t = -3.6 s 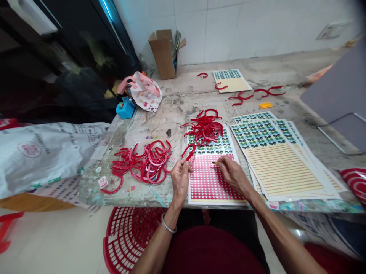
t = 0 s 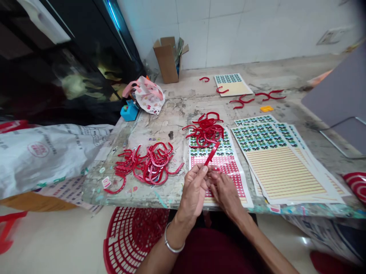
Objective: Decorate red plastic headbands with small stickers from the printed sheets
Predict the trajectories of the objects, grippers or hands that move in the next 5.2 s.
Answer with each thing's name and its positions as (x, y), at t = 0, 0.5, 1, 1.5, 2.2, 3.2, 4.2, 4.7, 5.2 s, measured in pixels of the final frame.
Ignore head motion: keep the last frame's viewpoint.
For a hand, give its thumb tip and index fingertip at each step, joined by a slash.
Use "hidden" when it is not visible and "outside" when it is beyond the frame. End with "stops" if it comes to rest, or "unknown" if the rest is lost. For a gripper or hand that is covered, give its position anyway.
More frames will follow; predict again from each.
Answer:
red plastic headband: (212, 154) (217, 143) (215, 151) (212, 161) (212, 165) (212, 165) (213, 165) (214, 168) (215, 171)
red dotted sticker strip: (214, 169) (216, 172) (220, 169) (224, 158) (219, 161) (221, 160) (226, 157) stops
left hand: (208, 168)/(210, 169) (212, 162)/(213, 161) (211, 168)/(213, 168) (213, 172)/(216, 175) (216, 175)/(216, 178) (214, 173)/(216, 179) (214, 175)/(216, 182) (214, 179)/(216, 187) (220, 179)/(222, 185)
right hand: (211, 182)/(210, 174) (211, 187)/(207, 178) (226, 170)/(226, 172) (222, 165)/(225, 169) (217, 168)/(220, 172) (216, 170)/(218, 173) (219, 167)/(217, 165) (222, 164)/(221, 167) (219, 174)/(217, 170)

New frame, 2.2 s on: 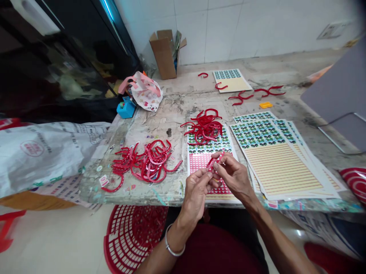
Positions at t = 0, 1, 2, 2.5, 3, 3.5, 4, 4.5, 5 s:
red plastic headband: (210, 163) (210, 163) (212, 163) (214, 165) (215, 168) (218, 171) (218, 171) (221, 175) (223, 175)
red dotted sticker strip: (218, 159) (219, 157) (225, 155) (226, 154) (226, 156) (228, 158) (225, 160) (225, 168) (224, 171)
left hand: (215, 173)/(214, 175) (213, 171)/(214, 176) (213, 173)/(215, 180) (212, 176)/(215, 185) (218, 176)/(221, 183) (218, 181)/(224, 185) (219, 179)/(219, 188) (219, 183)/(222, 187) (221, 182)/(221, 189)
right hand: (216, 166)/(218, 169) (215, 167)/(217, 171) (218, 164)/(216, 163) (220, 162)/(219, 164) (218, 172)/(215, 168) (220, 170)/(218, 170) (218, 174)/(215, 169) (221, 170)/(218, 174) (219, 176)/(216, 170)

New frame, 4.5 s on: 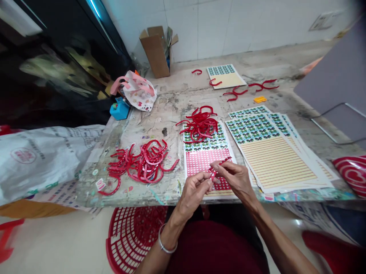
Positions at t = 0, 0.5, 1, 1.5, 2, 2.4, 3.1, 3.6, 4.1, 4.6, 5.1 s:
red plastic headband: (214, 173) (216, 172) (215, 176) (215, 171) (213, 176) (176, 161) (147, 143) (147, 143) hidden hidden hidden
red plastic headband: hidden hidden hidden hidden hidden hidden (217, 119) (228, 108) (218, 132) (199, 135) (196, 154)
red dotted sticker strip: (220, 164) (219, 168) (215, 176) (214, 171) (213, 178) hidden hidden hidden hidden hidden hidden
small yellow craft knife: hidden hidden hidden hidden (206, 174) (210, 177) (210, 177) (210, 177) (210, 177) (210, 177) (200, 180)
left hand: (214, 180)/(217, 184) (216, 179)/(217, 186) (217, 180)/(220, 185) (212, 183)/(217, 184) (211, 189)/(215, 194) (183, 171)/(187, 166) (170, 156)/(174, 154) (197, 161)/(200, 166) (198, 151)/(206, 153) (193, 155)/(193, 156) (191, 168)/(192, 169)
right hand: (216, 167)/(214, 171) (215, 173)/(211, 167) (214, 174)/(210, 175) (212, 177)/(212, 162) (218, 170)/(213, 168) (210, 142)/(207, 139) (219, 124)/(216, 125) (225, 125)/(222, 122) (230, 145)/(225, 147) (215, 156)/(210, 151) (202, 180)/(201, 183)

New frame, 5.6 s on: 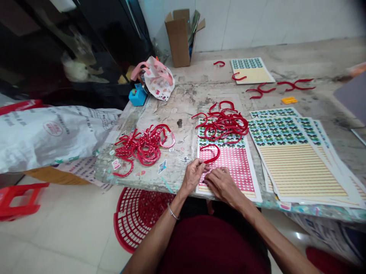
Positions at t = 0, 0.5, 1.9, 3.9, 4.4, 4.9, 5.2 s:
red plastic headband: (214, 151) (215, 151) (217, 138) hidden hidden (106, 173) (186, 146)
red dotted sticker strip: hidden hidden (224, 154) hidden hidden (145, 226) (206, 178)
small yellow craft knife: hidden hidden (246, 160) hidden hidden hidden (225, 169)
left hand: (206, 164)/(207, 165) (207, 164)/(208, 165) (214, 152)/(214, 153) unknown
right hand: (207, 181)/(207, 182) (205, 184)/(206, 183) (229, 162)/(232, 162) unknown

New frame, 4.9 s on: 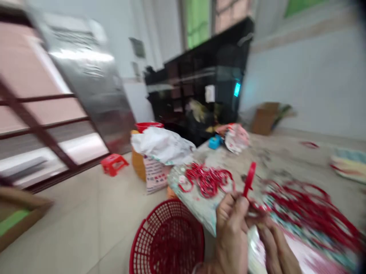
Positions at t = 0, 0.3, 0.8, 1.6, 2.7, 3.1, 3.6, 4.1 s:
red plastic headband: (250, 177) (277, 191) (293, 191) (278, 198) (281, 203) (280, 204) (282, 207) (284, 212)
red dotted sticker strip: (260, 208) (291, 222) (295, 220) (291, 201) (291, 205) (291, 205) (298, 209) (304, 216)
left hand: (245, 198)/(247, 199) (273, 210)/(273, 208) (287, 205)/(288, 207) (281, 212)/(281, 215) (285, 220)/(284, 222) (280, 219)/(281, 220) (283, 219)/(281, 225) (285, 221)/(282, 227)
right hand: (267, 232)/(262, 232) (307, 261)/(302, 261) (305, 238)/(289, 232) (291, 205)/(292, 211) (288, 211)/(291, 217) (287, 210)/(291, 217) (292, 214)/(289, 220) (293, 217)/(286, 213)

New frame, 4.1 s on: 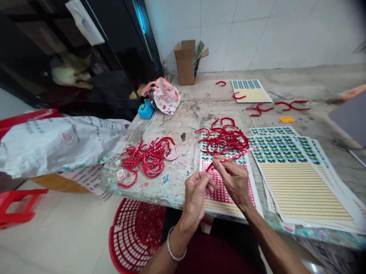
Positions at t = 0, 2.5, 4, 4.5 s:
red plastic headband: (210, 165) (272, 180) (234, 172) (238, 178)
red dotted sticker strip: (223, 161) (336, 175) (238, 168) (243, 172)
right hand: (217, 165)/(212, 164) (275, 201)/(272, 189) (232, 182)/(233, 162) (231, 188)/(232, 168)

